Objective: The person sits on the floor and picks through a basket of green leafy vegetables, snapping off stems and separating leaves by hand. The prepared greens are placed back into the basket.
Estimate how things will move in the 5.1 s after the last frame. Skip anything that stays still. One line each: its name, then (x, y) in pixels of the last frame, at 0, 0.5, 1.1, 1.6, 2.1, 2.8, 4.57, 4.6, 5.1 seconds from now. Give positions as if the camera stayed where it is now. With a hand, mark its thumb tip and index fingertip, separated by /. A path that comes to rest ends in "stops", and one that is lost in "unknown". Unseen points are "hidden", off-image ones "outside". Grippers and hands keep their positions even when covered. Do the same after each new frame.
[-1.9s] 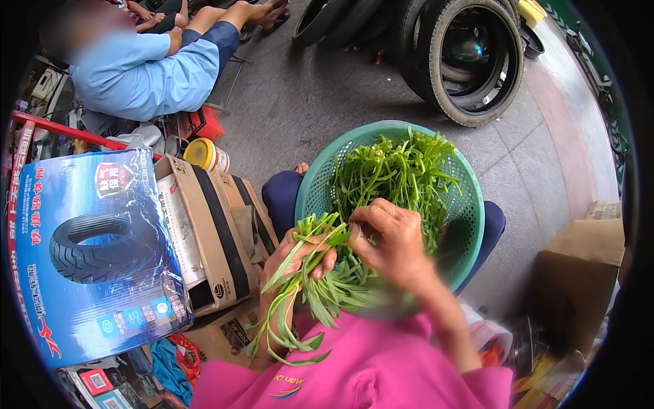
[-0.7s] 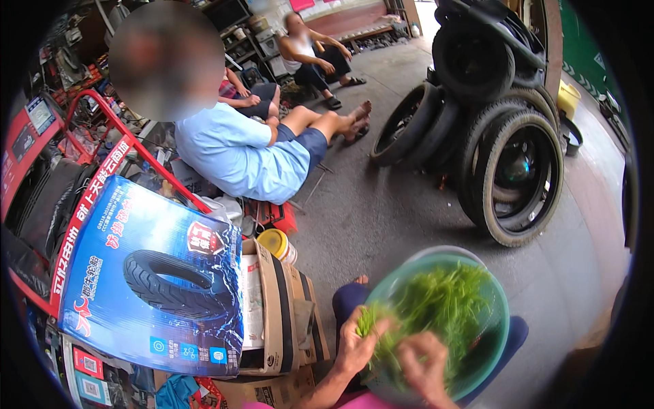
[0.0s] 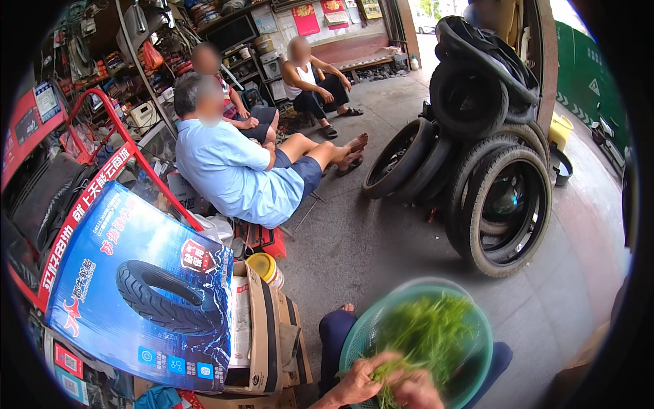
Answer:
bunch of leafy green stems: (388, 376) (383, 387) (369, 385) (350, 379) (375, 384) (367, 392) (369, 364) (369, 365) (361, 386)
left hand: (398, 373)/(401, 357) (395, 379)/(399, 365) (383, 387)/(383, 380) (359, 368)/(356, 362) (387, 379)/(387, 367) (369, 389)/(376, 379) (378, 367)/(375, 354) (382, 368)/(378, 356) (375, 390)/(370, 382)
right hand: (392, 383)/(394, 385) (401, 376)/(403, 379) (406, 372)/(400, 370) (409, 332)/(410, 345) (420, 350)/(417, 352) (441, 356)/(442, 354) (378, 392)/(375, 379) (374, 394)/(371, 381) (401, 384)/(401, 371)

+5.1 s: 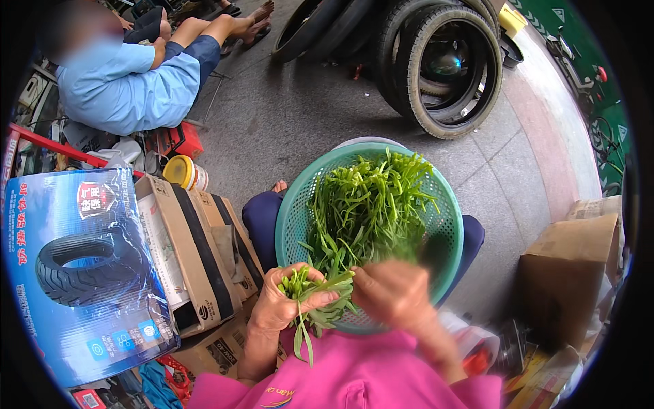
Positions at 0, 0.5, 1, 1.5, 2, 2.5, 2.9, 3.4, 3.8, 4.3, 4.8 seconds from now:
bunch of leafy green stems: (312, 294) (254, 293) (246, 286) (288, 282) (291, 294) (296, 293) (295, 284) (276, 293) (291, 294) (313, 294) (325, 292)
left hand: (331, 297)/(322, 287) (234, 302)/(234, 259) (239, 274)/(236, 264) (308, 269)/(296, 258) (311, 290)/(300, 280) (315, 290)/(307, 277) (313, 282)/(303, 268) (254, 255)/(262, 244) (284, 262)/(297, 241) (326, 283)/(324, 268) (342, 297)/(339, 285)
right hand: (361, 282)/(356, 267) (371, 276)/(377, 271) (340, 253)/(350, 256) (322, 303)/(324, 297) (356, 259)/(344, 238) (341, 277)/(337, 263) (401, 250)/(403, 245) (494, 230)/(509, 212) (507, 216)/(512, 201) (373, 267)/(367, 249) (368, 274)/(367, 263)

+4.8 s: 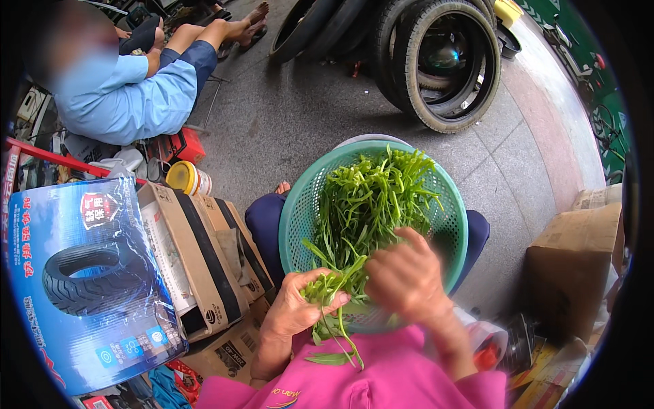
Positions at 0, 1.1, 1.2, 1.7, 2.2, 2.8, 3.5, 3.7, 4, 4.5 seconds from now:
bunch of leafy green stems: (331, 292) (239, 260) (241, 258) (288, 302) (330, 280) (341, 291) (327, 290) (329, 292) (291, 277) (326, 293)
left hand: (348, 297)/(344, 286) (190, 248)/(191, 242) (191, 247)/(193, 238) (276, 274)/(280, 270) (342, 261)/(334, 244) (344, 279)/(345, 264) (325, 267)/(327, 257) (334, 281)/(332, 267) (290, 253)/(292, 248) (325, 279)/(329, 272)
right hand: (374, 274)/(371, 263) (325, 246)/(328, 231) (333, 247)/(336, 234) (388, 304)/(385, 289) (372, 314)/(370, 294) (364, 266)/(370, 271) (358, 270)/(365, 272) (343, 287)/(348, 296) (377, 273)/(374, 285) (372, 272)/(360, 250)

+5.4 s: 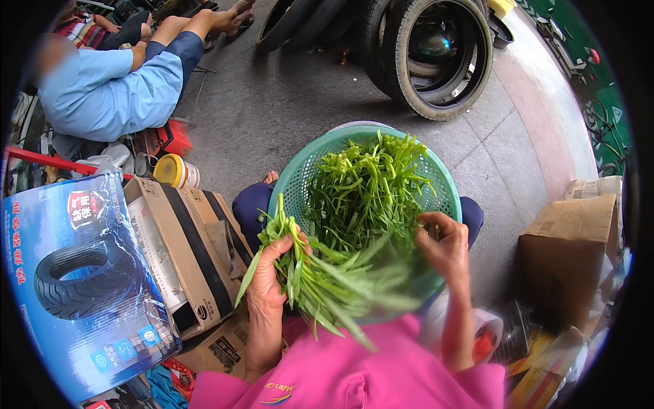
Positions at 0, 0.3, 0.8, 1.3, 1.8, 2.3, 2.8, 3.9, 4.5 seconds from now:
bunch of leafy green stems: (312, 271) (306, 262) (304, 268) (315, 271) (326, 279) (327, 272) (335, 253) (234, 228) (309, 107)
left hand: (284, 238)/(292, 227) (281, 233)/(285, 223) (304, 243)/(305, 228) (315, 247)/(314, 236) (338, 268)/(334, 256) (353, 267)/(349, 236) (360, 263)/(354, 226) (190, 223)/(176, 196) (316, 99)/(317, 91)
right hand: (422, 226)/(421, 220) (427, 226)/(430, 219) (336, 270)/(339, 268) (354, 241)/(349, 254) (358, 254)/(352, 251) (409, 208)/(402, 215) (356, 247)/(346, 222) (340, 266)/(336, 238) (342, 268)/(345, 251)

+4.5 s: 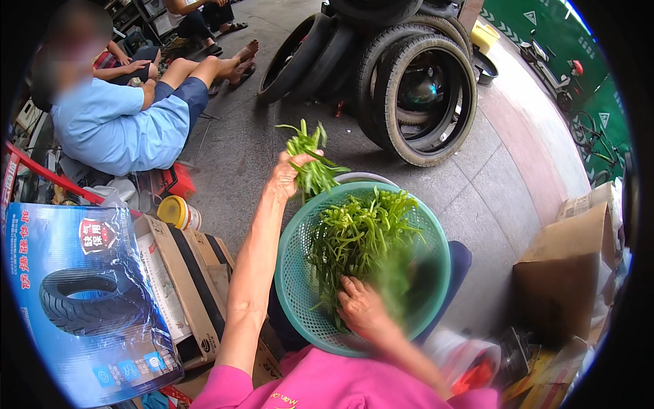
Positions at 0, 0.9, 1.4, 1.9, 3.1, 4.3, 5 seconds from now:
small bunch of green stems: hidden hidden hidden hidden (347, 284) (340, 281) (351, 327)
left hand: (316, 156)/(316, 148) (343, 254)/(325, 238) (339, 255)/(316, 236) (337, 255)/(310, 242) (339, 289)/(338, 277) (322, 273)/(329, 270) (348, 319)/(354, 314)
right hand: (339, 309)/(342, 293) (381, 253)/(399, 231) (369, 261)/(371, 245) (390, 256)/(397, 240) (355, 296)/(360, 266) (353, 305)/(359, 297) (384, 306)/(382, 303)

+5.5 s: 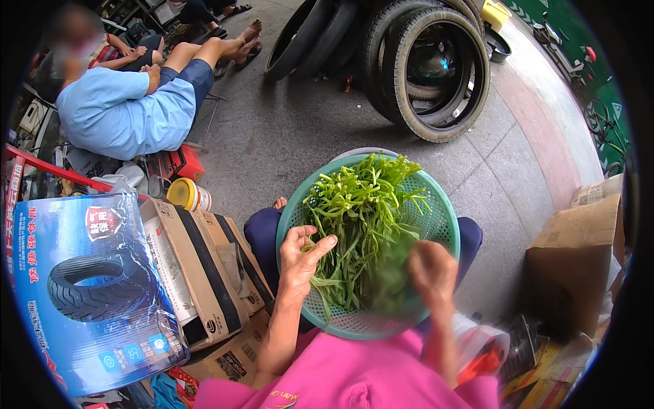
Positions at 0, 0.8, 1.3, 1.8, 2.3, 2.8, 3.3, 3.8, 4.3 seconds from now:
small bunch of green stems: (319, 268) (337, 300) (341, 312) (312, 244) (316, 279) (339, 319) (296, 279) (280, 269) (263, 296)
left hand: (331, 238)/(315, 230) (340, 314)/(342, 290) (349, 315)/(351, 306) (316, 220)/(310, 210) (326, 273)/(324, 261) (346, 318)/(355, 303) (272, 260)/(275, 255) (244, 254)/(255, 251) (251, 250)/(264, 259)
right hand: (414, 253)/(420, 245) (366, 309)/(365, 305) (379, 290)/(378, 286) (409, 254)/(414, 243) (392, 268)/(394, 256) (372, 308)/(372, 297) (405, 257)/(408, 251) (365, 254)/(361, 247) (380, 272)/(373, 255)

